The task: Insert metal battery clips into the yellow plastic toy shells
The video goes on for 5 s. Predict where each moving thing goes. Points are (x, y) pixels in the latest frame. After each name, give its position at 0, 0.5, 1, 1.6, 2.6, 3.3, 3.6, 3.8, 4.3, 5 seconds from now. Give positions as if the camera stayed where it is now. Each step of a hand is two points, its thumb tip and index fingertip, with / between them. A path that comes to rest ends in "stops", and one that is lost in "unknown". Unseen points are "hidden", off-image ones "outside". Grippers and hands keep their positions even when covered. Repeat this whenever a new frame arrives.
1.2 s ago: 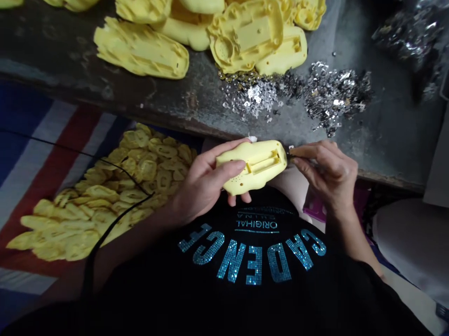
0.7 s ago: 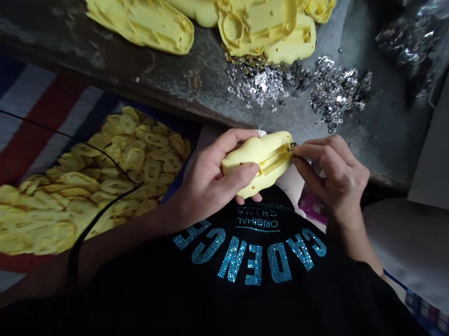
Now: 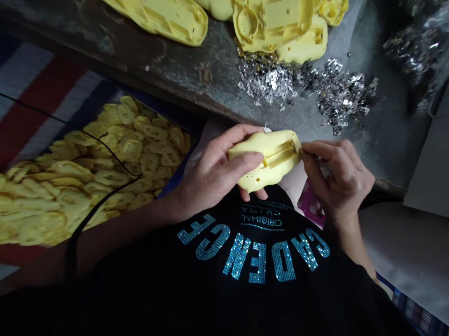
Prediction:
yellow plastic toy shell: (265, 160) (270, 160) (273, 173) (270, 169) (273, 170) (298, 194) (300, 207) (299, 208) (306, 195) (275, 157)
small metal battery clip: (300, 149) (298, 150) (296, 155) (294, 161) (297, 165) hidden hidden hidden hidden hidden
left hand: (269, 155)/(270, 137) (278, 170)/(275, 139) (288, 185)/(283, 154) (271, 174)/(274, 148) (280, 182)/(274, 151) (291, 255)/(320, 170) (283, 267)/(318, 172) (279, 259)/(319, 180) (293, 248)/(325, 177) unknown
right hand: (304, 155)/(299, 150) (300, 153)/(301, 140) (297, 165)/(293, 149) (298, 171)/(294, 146) (300, 175)/(297, 148) (302, 178)/(317, 157) (307, 195)/(337, 179) (307, 197)/(339, 181) (315, 189)/(338, 172) (285, 159)/(278, 147)

